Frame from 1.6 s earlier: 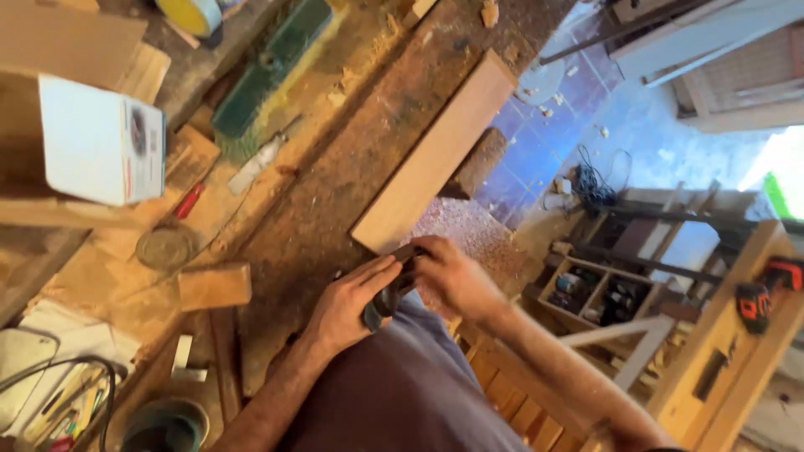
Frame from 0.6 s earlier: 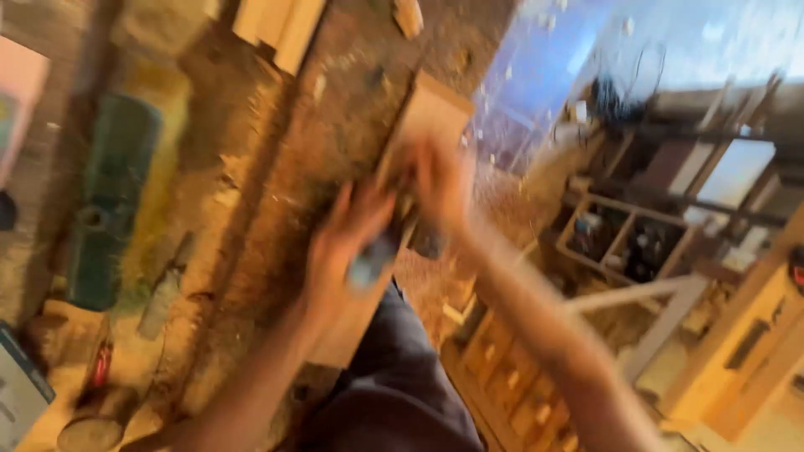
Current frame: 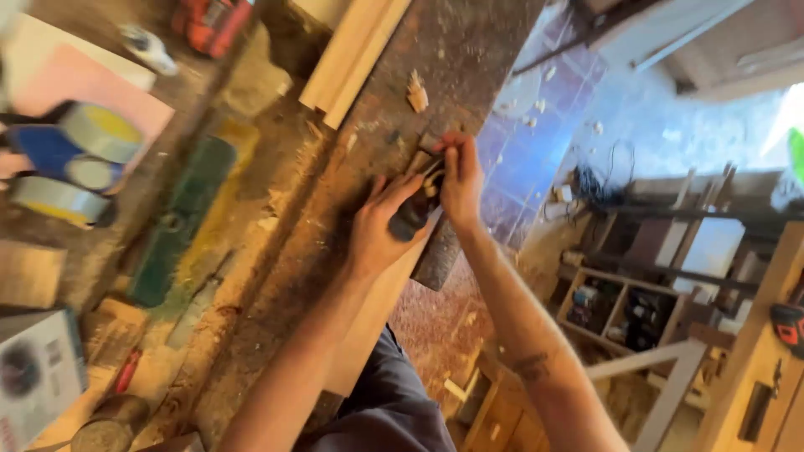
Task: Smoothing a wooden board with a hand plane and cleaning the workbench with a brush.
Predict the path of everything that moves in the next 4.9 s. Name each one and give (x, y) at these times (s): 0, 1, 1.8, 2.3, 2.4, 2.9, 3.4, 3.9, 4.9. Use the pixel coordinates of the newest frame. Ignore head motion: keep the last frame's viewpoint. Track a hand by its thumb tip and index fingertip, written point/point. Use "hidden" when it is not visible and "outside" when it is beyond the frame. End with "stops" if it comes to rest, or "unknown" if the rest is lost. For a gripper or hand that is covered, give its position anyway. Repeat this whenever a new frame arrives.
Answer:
small dark hand plane: (421, 201) outside outside outside (328, 412) (468, 174) outside outside (370, 451)
left hand: (425, 220)/(422, 179) outside outside outside/(319, 432) (345, 425)/(336, 387) (461, 216)/(461, 162) outside outside outside/(371, 434)
right hand: (453, 148)/(446, 142) (431, 438)/(421, 415) (344, 349)/(401, 305) (318, 380)/(323, 384) (335, 345)/(338, 349) (492, 109)/(478, 112) (473, 401)/(476, 386) (316, 388)/(324, 396) (380, 404)/(387, 400)

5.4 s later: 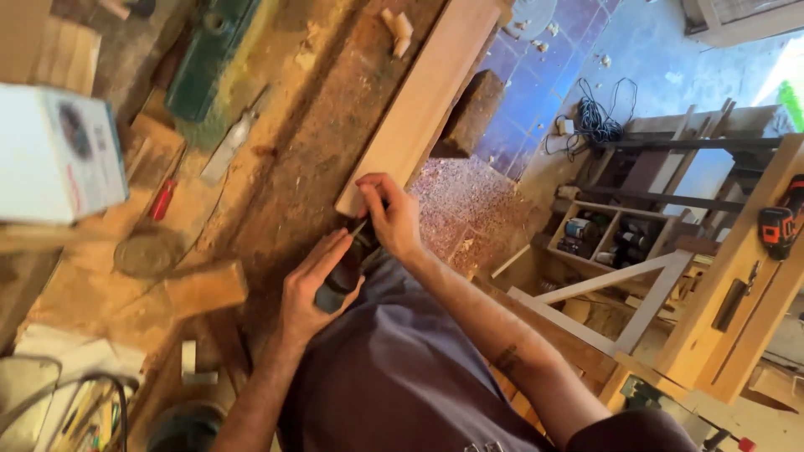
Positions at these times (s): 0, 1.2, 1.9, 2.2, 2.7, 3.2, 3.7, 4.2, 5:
small dark hand plane: (348, 261) (373, 248) (458, 27) outside outside (397, 214) (324, 245) outside (362, 214)
left hand: (363, 275)/(351, 232) (382, 260)/(369, 219) (458, 10)/outside outside outside (395, 253)/(387, 198) (342, 254)/(323, 212) outside (367, 253)/(347, 197)
right hand: (365, 186)/(357, 184) (397, 169)/(381, 185) outside outside outside (545, 147)/(561, 147) (318, 179)/(328, 186) outside (480, 148)/(473, 150)

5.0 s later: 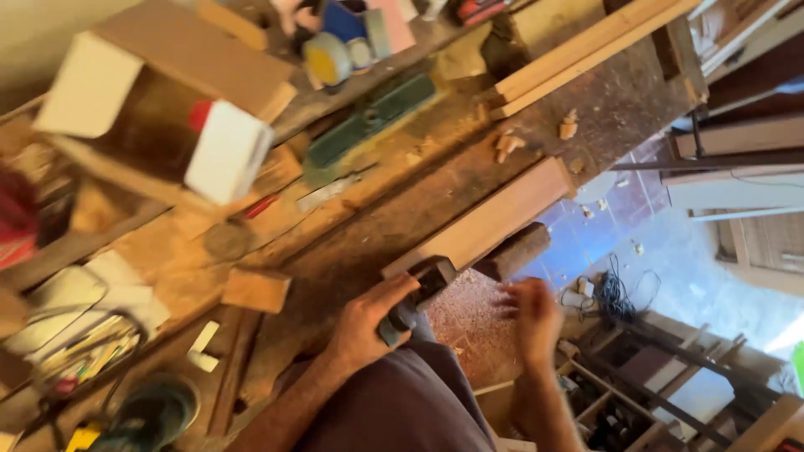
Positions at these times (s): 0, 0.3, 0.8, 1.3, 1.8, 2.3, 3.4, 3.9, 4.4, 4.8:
small dark hand plane: (418, 294) (373, 228) (454, 137) (444, 143) stops
light wooden hand plane: (73, 195) (73, 195) (73, 195) (73, 195) (73, 195) (68, 250) (447, 351) (412, 359) (360, 312) (391, 280)
wooden mallet: (256, 290) (256, 290) (256, 290) (256, 290) (232, 308) (197, 278) (170, 271) stops
left hand: (408, 325)/(417, 278) (371, 265)/(360, 219) (450, 172)/(440, 130) (299, 330)/(293, 316) (225, 405)/(207, 411) (224, 358)/(206, 367) (422, 388)/(440, 342) (380, 399)/(401, 354) (367, 337)/(370, 287) (403, 280)/(411, 249)
right hand: (521, 285)/(514, 284) (525, 307)/(544, 296) (505, 292)/(505, 279) (391, 273)/(386, 263) (51, 277)/(68, 293) (98, 354)/(106, 365) (451, 375)/(458, 373) (558, 408)/(585, 424) (394, 276)/(392, 277) (431, 240)/(422, 249)

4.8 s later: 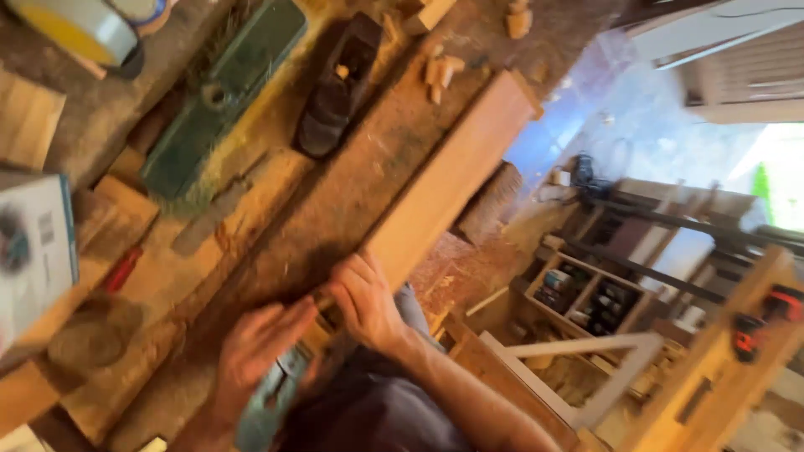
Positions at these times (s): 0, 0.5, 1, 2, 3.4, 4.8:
light wooden hand plane: (305, 345) (512, 101) (592, 4) outside (308, 367) (336, 408)
wooden mallet: (28, 395) (28, 395) (28, 395) (28, 395) outside outside
left hand: (315, 353)/(311, 312) (523, 115)/(513, 58) (587, 62)/outside outside outside outside
right hand: (335, 291)/(331, 297) (535, 30)/(522, 43) outside (409, 449)/(354, 399) outside outside/(310, 428)

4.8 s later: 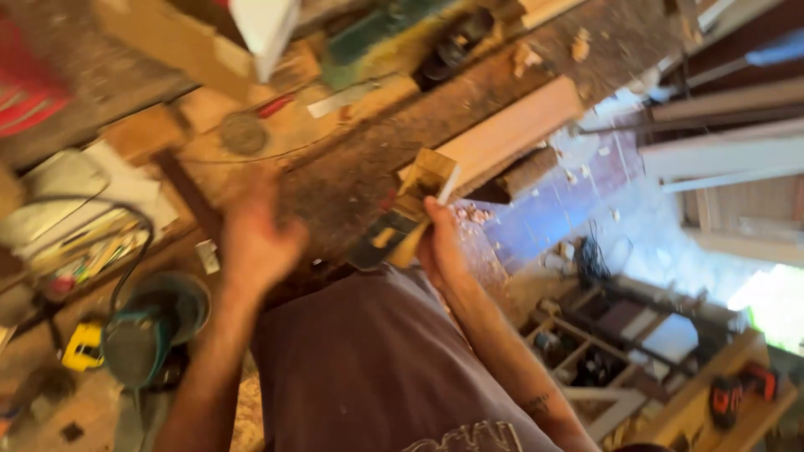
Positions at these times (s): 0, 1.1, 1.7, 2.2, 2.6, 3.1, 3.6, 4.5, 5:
light wooden hand plane: (412, 207) (629, 59) (444, 206) (448, 201) (438, 185) (464, 169) (452, 123) (467, 130) (435, 152)
wooden mallet: (144, 134) hidden (151, 140) (306, 246) (381, 251) (308, 175) (348, 149) (390, 230) (405, 172)
left hand: (295, 220)/(259, 161) (626, 82)/(629, 44) (231, 185)/(180, 182) (310, 302)/(284, 312) (357, 304)/(336, 304) (299, 251)/(328, 253) (310, 237)/(336, 254) (352, 265)/(325, 258) (352, 225)/(326, 197)
right hand: (418, 194)/(408, 186) (666, 81)/(657, 85) (469, 187)/(415, 195) (472, 186)/(434, 190) (458, 177)/(435, 179) (497, 153)/(442, 149) (488, 112)/(424, 109) (495, 111)/(436, 118) (461, 129)/(412, 139)

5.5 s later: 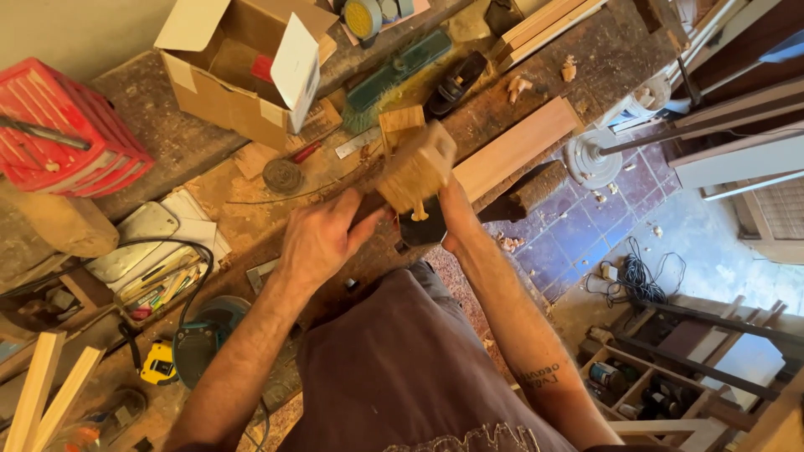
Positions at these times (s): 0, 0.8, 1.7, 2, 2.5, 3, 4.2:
light wooden hand plane: (412, 173) (442, 147) (437, 150) (431, 154) (438, 153) (401, 175) (510, 120)
wooden mallet: (416, 168) (439, 248) (376, 192) (336, 178) (269, 169) (253, 174) (389, 245)
left hand: (380, 218)/(355, 209) (398, 289)/(370, 279) (356, 257)/(375, 277) (334, 251)/(359, 270) (295, 234)/(316, 247) (280, 232)/(301, 247) (354, 290)/(337, 283)
right hand: (439, 148)/(413, 163) (466, 132)/(405, 157) (455, 126)/(425, 135) (454, 135)/(396, 151) (408, 195)/(484, 123) (394, 224)/(429, 182) (491, 128)/(521, 111)

